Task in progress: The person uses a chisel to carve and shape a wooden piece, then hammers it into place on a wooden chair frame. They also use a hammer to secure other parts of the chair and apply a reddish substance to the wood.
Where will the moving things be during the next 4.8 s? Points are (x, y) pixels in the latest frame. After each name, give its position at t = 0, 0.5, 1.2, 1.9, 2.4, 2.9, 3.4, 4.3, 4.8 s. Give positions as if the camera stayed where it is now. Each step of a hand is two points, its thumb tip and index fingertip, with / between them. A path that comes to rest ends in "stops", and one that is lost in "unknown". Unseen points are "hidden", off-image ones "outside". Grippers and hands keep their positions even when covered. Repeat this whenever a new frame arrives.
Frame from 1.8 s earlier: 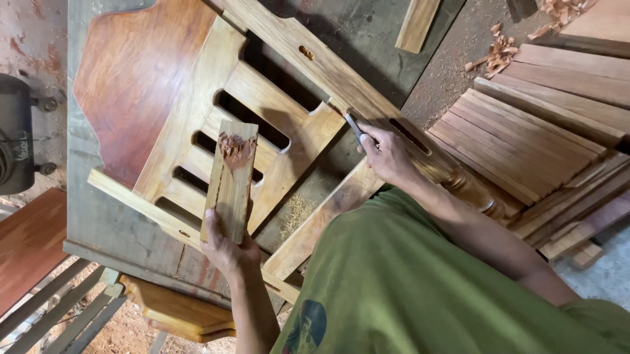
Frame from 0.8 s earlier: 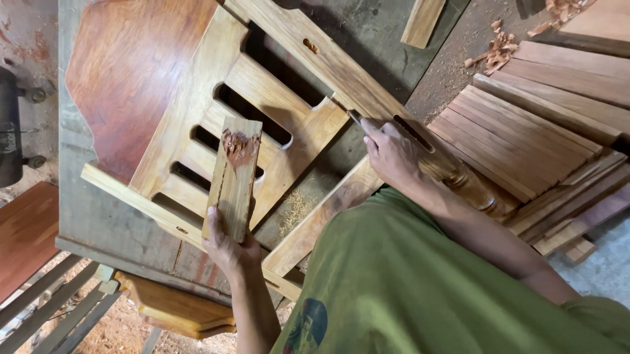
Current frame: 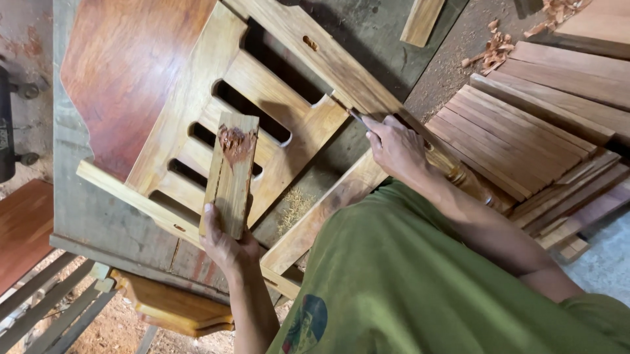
small chisel with dark blue handle: (362, 122) (358, 115) (348, 109) (346, 107) (352, 117) (344, 127) (341, 122) (355, 114) (373, 126)
right hand: (368, 136)/(365, 128) (364, 128)/(352, 112) (347, 122)/(348, 122) (352, 122)/(345, 109) (354, 127)/(345, 116) (348, 143)/(337, 124) (343, 131)/(333, 118) (365, 125)/(355, 113) (377, 133)/(368, 121)

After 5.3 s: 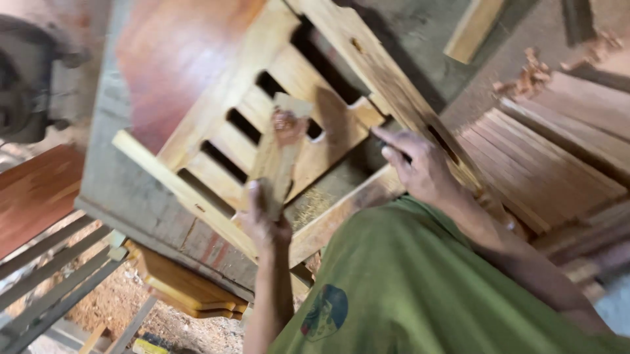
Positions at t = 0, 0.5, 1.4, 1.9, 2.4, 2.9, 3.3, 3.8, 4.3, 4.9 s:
small wooden board with reddish putty: (277, 156) (296, 154) (293, 146) (272, 143) (245, 151) (252, 141) (249, 148) (244, 147) (252, 141) (247, 142)
small chisel with dark blue handle: (390, 146) (356, 135) (346, 128) (335, 94) (299, 16) (301, 16) (298, 17) (299, 9) (307, 21) (304, 25)
left hand: (256, 181)/(252, 187) (289, 197)/(276, 186) (278, 186)/(291, 185) (259, 168)/(266, 165) (255, 207)/(227, 173) (254, 196)/(232, 167) (253, 204)/(229, 173) (247, 188)/(223, 165) (256, 190)/(230, 168) (228, 171)/(232, 171)
right hand: (382, 147)/(368, 126) (358, 138)/(347, 126) (353, 132)/(339, 119) (337, 95)/(324, 82) (302, 23)/(297, 3) (308, 25)/(297, 8) (302, 22)/(293, 7) (304, 14)/outside (312, 31)/(303, 13) (307, 46)/(301, 23)

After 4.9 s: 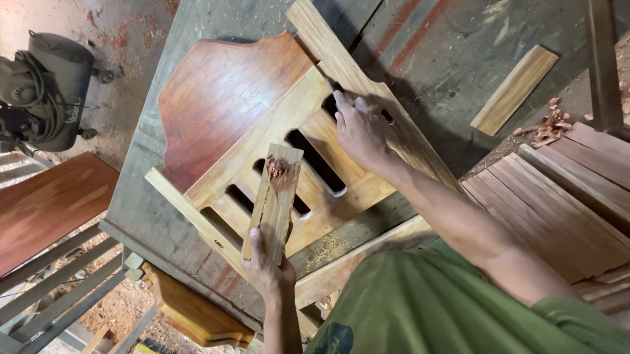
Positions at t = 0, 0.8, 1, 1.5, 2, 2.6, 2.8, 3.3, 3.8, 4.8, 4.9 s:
small wooden board with reddish putty: (275, 202) (268, 207) (272, 199) (284, 187) (277, 187) (269, 189) (264, 190) (268, 188) (268, 192) stops
small chisel with dark blue handle: (338, 93) (340, 97) (346, 107) (325, 171) (329, 174) (353, 121) (352, 107) (346, 106) (343, 97) (347, 103) (345, 105)
left hand: (256, 231)/(259, 228) (249, 235)/(258, 235) (252, 228)/(262, 235) (288, 240)/(270, 222) (276, 230)/(260, 220) (276, 230)/(255, 220) (273, 237)/(247, 223) (269, 214)/(260, 216) (250, 220)/(253, 219) stops
right hand: (338, 113)/(335, 91) (344, 104)/(337, 91) (351, 118)/(344, 101) (331, 176)/(316, 163) (331, 178)/(313, 169) (360, 129)/(351, 112) (356, 112)/(349, 96) (351, 115)/(343, 100) (347, 108)/(340, 89) (354, 116)/(348, 97) (348, 118)/(345, 95)

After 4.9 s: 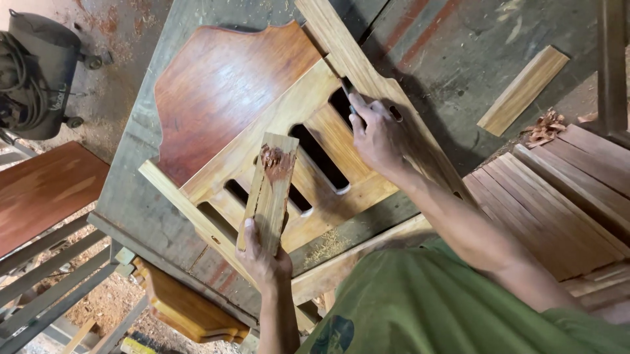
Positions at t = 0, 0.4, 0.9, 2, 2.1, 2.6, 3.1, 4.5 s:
small wooden board with reddish putty: (269, 192) (269, 190) (270, 191) (268, 194) (270, 193) (267, 195) (268, 190) (326, 191)
small chisel with dark blue handle: (351, 102) (359, 101) (352, 90) (355, 101) (353, 100) (352, 99) (348, 91) (379, 219)
left hand: (250, 220)/(259, 222) (251, 221)/(257, 221) (250, 222)/(248, 222) (251, 221)/(249, 225) (253, 220)/(250, 222) (247, 228)/(246, 230) (253, 217)/(253, 218) (298, 210)/(309, 200)
right hand: (354, 116)/(352, 92) (363, 115)/(363, 92) (360, 99)/(350, 83) (358, 111)/(353, 95) (357, 111)/(352, 95) (355, 108)/(350, 92) (351, 100)/(345, 86) (367, 215)/(361, 202)

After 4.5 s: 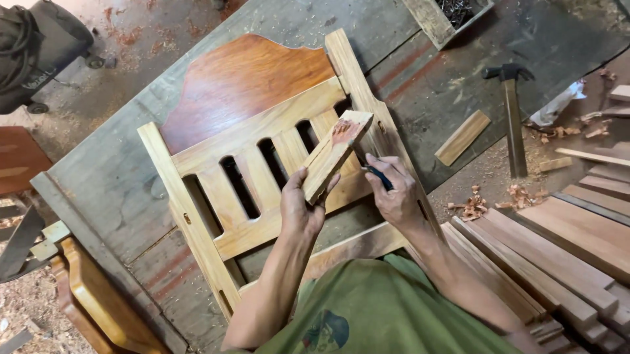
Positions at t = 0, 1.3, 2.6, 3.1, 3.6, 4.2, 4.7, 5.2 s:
small wooden board with reddish putty: (333, 155) (313, 123) (316, 119) (280, 125) (265, 135) (260, 152) (268, 131) (267, 133)
small chisel with dark blue handle: (376, 173) (392, 134) (352, 116) (362, 96) (337, 67) (338, 68) (333, 66) (335, 59)
left hand: (308, 164)/(313, 166) (293, 149)/(295, 152) (316, 144)/(313, 135) (279, 143)/(278, 138) (258, 150)/(263, 161) (248, 204)/(248, 166) (256, 145)/(265, 157) (261, 167)/(258, 140)
right hand: (367, 171)/(365, 156) (388, 136)/(383, 127) (348, 116)/(344, 111) (363, 99)/(362, 90) (338, 75)/(336, 60) (339, 86)/(338, 74) (333, 80)/(333, 74) (328, 73)/(324, 46)

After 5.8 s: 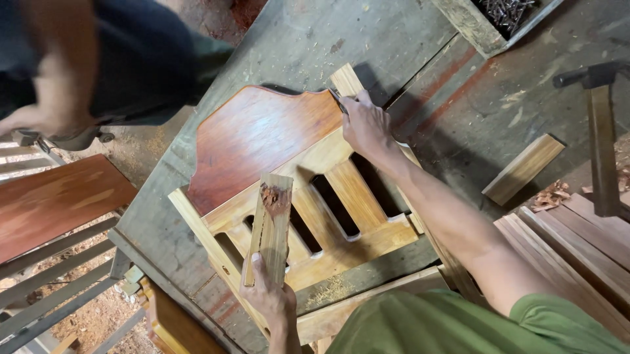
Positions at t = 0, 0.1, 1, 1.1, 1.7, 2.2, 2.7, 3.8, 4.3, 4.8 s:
small wooden board with reddish putty: (269, 229) (269, 229) (270, 231) (271, 230) (276, 226) (275, 228) (281, 211) (264, 215) (277, 214) (277, 214)
small chisel with dark blue handle: (342, 106) (344, 107) (347, 105) (347, 106) (360, 135) (355, 126) (331, 193) (366, 147) (357, 129) (357, 125)
left hand: (266, 280)/(254, 254) (266, 275)/(252, 254) (267, 274)/(259, 256) (265, 274)/(259, 253) (273, 269)/(260, 248) (274, 282)/(259, 254) (273, 244)/(280, 239) (256, 238)/(259, 232) (275, 262)/(263, 238) (273, 258)/(263, 237)
right hand: (344, 117)/(341, 102) (347, 118)/(342, 103) (349, 114)/(348, 106) (350, 115)/(346, 104) (360, 142)/(354, 127) (357, 135)/(352, 120) (333, 200)/(322, 186) (366, 153)/(364, 139) (359, 144)/(358, 124) (365, 137)/(359, 126)

